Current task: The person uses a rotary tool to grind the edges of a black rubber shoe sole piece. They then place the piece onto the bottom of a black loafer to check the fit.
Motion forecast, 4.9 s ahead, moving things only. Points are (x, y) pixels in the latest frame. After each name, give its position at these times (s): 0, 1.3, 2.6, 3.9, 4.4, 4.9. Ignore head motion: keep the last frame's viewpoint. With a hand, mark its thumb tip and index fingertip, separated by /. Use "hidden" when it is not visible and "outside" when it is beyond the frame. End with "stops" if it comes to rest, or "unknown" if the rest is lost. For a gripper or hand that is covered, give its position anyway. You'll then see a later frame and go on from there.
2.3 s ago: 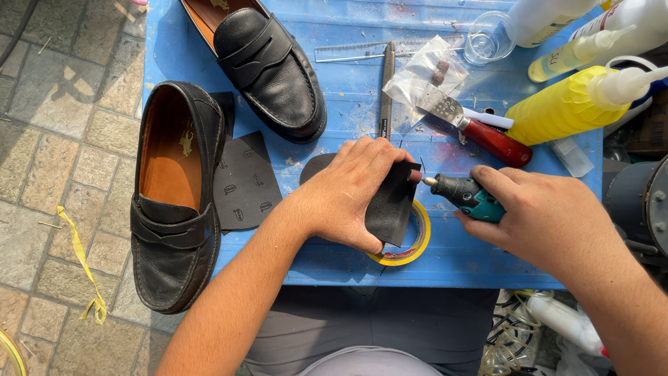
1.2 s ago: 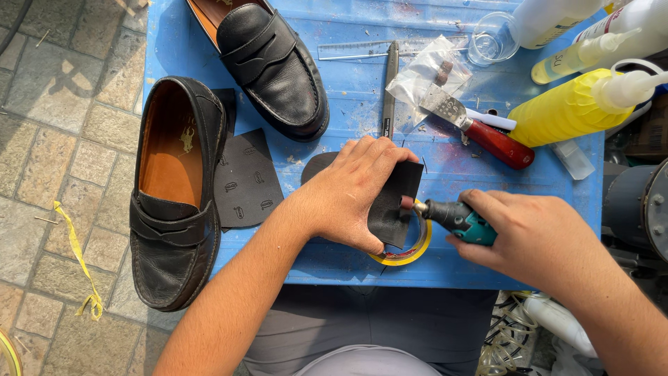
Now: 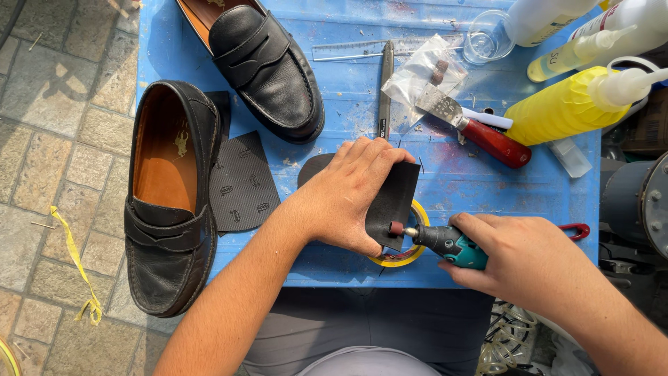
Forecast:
teal and black rotary tool: (470, 251) (488, 210) (483, 209) (505, 254) (495, 236) (486, 239)
black rubber half-sole piece: (375, 202) (374, 202) (374, 204) (370, 200) (352, 194) (352, 194)
left hand: (381, 247)/(410, 161) (376, 252)/(413, 154) (378, 261)/(412, 162) (390, 261)/(401, 138) (510, 334)/(483, 271) (493, 320)/(481, 276)
right hand: (442, 273)/(451, 226) (460, 228)/(483, 184) (459, 229)/(474, 188) (467, 269)/(472, 236) (493, 200)/(477, 195) (496, 196)/(468, 198)

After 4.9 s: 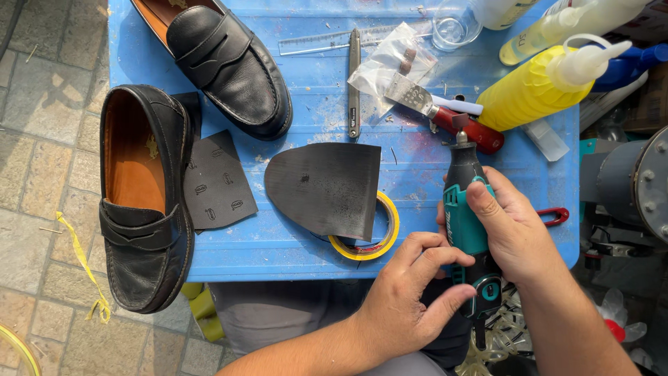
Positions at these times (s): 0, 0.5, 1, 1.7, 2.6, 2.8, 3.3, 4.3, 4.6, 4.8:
teal and black rotary tool: (470, 228) (470, 213) (467, 187) (470, 187) (477, 208) stops
black rubber half-sole piece: (327, 188) (327, 188) (343, 190) (339, 187) (402, 130) (426, 158) (418, 135) (423, 152) (413, 174) (389, 199)
left hand: (477, 308)/(464, 265) (480, 308)/(472, 240) (350, 157)/(351, 115) (318, 196)/(302, 158) (323, 89)/(370, 52) (324, 101)/(364, 61) (389, 141)/(378, 37) (420, 168)/(375, 83) (361, 210)/(349, 169) (333, 211)/(341, 200)
right hand: (479, 184)/(454, 187) (488, 164)/(460, 164) (447, 193)/(481, 146) (449, 201)/(478, 147) (426, 172)/(429, 123) (446, 165)/(457, 113) (436, 187)/(415, 154) (459, 181)/(440, 145) (457, 208)/(450, 168) (464, 213)/(459, 187)

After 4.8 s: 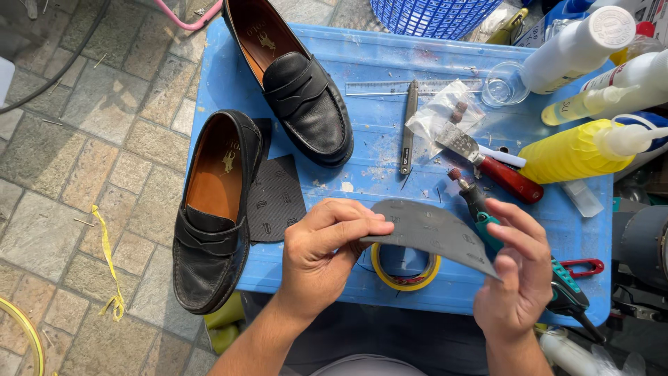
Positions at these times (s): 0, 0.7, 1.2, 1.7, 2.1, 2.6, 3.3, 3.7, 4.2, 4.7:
black rubber half-sole piece: (431, 232) (409, 280) (422, 294) (408, 298) (422, 256) (418, 242) (392, 256) (384, 277) (392, 291) (392, 301)
black leather loafer: (294, 81) (294, 81) (294, 81) (294, 81) (294, 81) (292, 78) (372, 184) (368, 194) (381, 213) (391, 219)
left hand: (372, 237)/(384, 227) (353, 263)/(403, 248) (400, 306)/(406, 289) (390, 292)/(384, 280) (273, 199)/(249, 184) (328, 58)/(309, 57) (340, 164)/(375, 171) (345, 203)/(369, 185) (381, 283)/(337, 265) (375, 297)/(342, 290)
right hand: (499, 254)/(496, 229) (430, 268)/(443, 247) (439, 301)/(452, 283) (441, 281)/(436, 269) (453, 223)/(453, 212) (454, 216)/(452, 203) (430, 216)/(428, 211) (409, 243)/(421, 235) (413, 279)/(437, 262) (421, 286)/(438, 275)

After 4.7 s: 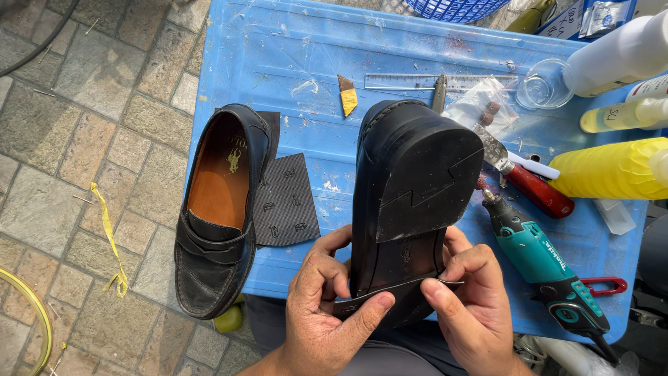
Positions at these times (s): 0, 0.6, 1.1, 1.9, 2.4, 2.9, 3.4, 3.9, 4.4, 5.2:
black rubber half-sole piece: (401, 303) (399, 316) (401, 321) (397, 309) (402, 326) (404, 327) (402, 328) (404, 335) stops
black leather loafer: (405, 219) (394, 233) (416, 234) (393, 225) (399, 237) (405, 242) (408, 242) (414, 250) stops
left hand: (383, 298)/(349, 290) (374, 304)/(341, 301) (379, 314)/(345, 320) (375, 287)/(342, 298) (376, 303)/(345, 314) (379, 310)/(349, 321) (383, 313)/(347, 322) (396, 325)/(341, 294) (387, 324)/(353, 269) (370, 322)/(361, 275)
right hand: (430, 287)/(449, 277) (428, 299)/(450, 289) (431, 308)/(455, 304) (426, 286)/(444, 283) (438, 299)/(451, 297) (438, 304)/(453, 303) (427, 314)/(455, 294) (420, 326)/(453, 301) (417, 325)/(454, 303) (431, 327)/(457, 309)

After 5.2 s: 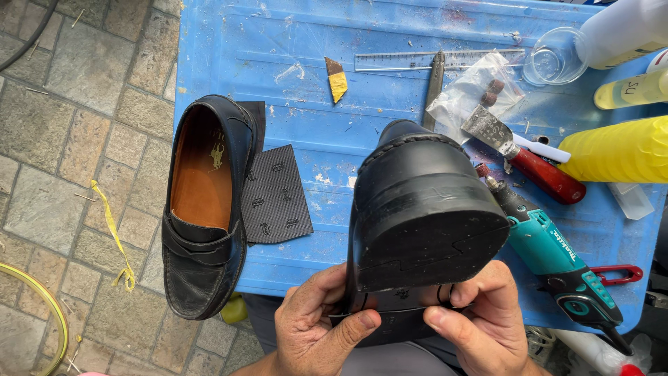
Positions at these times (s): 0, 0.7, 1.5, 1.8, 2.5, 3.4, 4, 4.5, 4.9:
black rubber half-sole piece: (401, 325) (399, 326) (403, 311) (403, 315) (404, 323) (400, 321) stops
black leather loafer: (413, 238) (405, 238) (418, 220) (416, 222) (416, 231) (410, 233) (419, 235) (428, 228) (430, 224)
left hand: (370, 313)/(361, 265) (364, 314)/(353, 265) (366, 305)/(358, 238) (385, 307)/(361, 245) (392, 309)/(364, 267) (380, 315)/(368, 261) (385, 316)/(368, 283) (368, 322)/(371, 264) (376, 316)/(371, 261)
right hand: (434, 315)/(461, 298) (438, 318)/(455, 299) (442, 293)/(465, 272) (424, 301)/(462, 274) (415, 310)/(460, 286) (420, 313)/(462, 293) (405, 315)/(468, 282) (412, 311)/(473, 278) (408, 308)/(472, 274)

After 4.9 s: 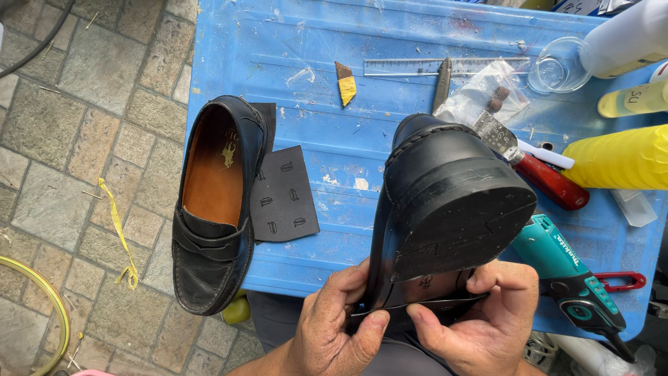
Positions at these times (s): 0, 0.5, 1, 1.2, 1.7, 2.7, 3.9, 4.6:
black leather loafer: (435, 228) (428, 228) (411, 236) (407, 236) (402, 234) (376, 228) (374, 238) (366, 233)
left hand: (380, 317)/(376, 263) (380, 315)/(369, 265) (381, 315)/(360, 277) (378, 316)/(357, 277) (388, 311)/(356, 269) (376, 302)/(345, 260) (373, 313)/(342, 275) (369, 304)/(337, 268)
right hand: (412, 310)/(476, 277) (411, 309)/(471, 276) (416, 313)/(460, 286) (420, 314)/(458, 284) (413, 312)/(454, 281) (423, 302)/(445, 285) (432, 306)/(451, 300) (430, 298)/(452, 269)

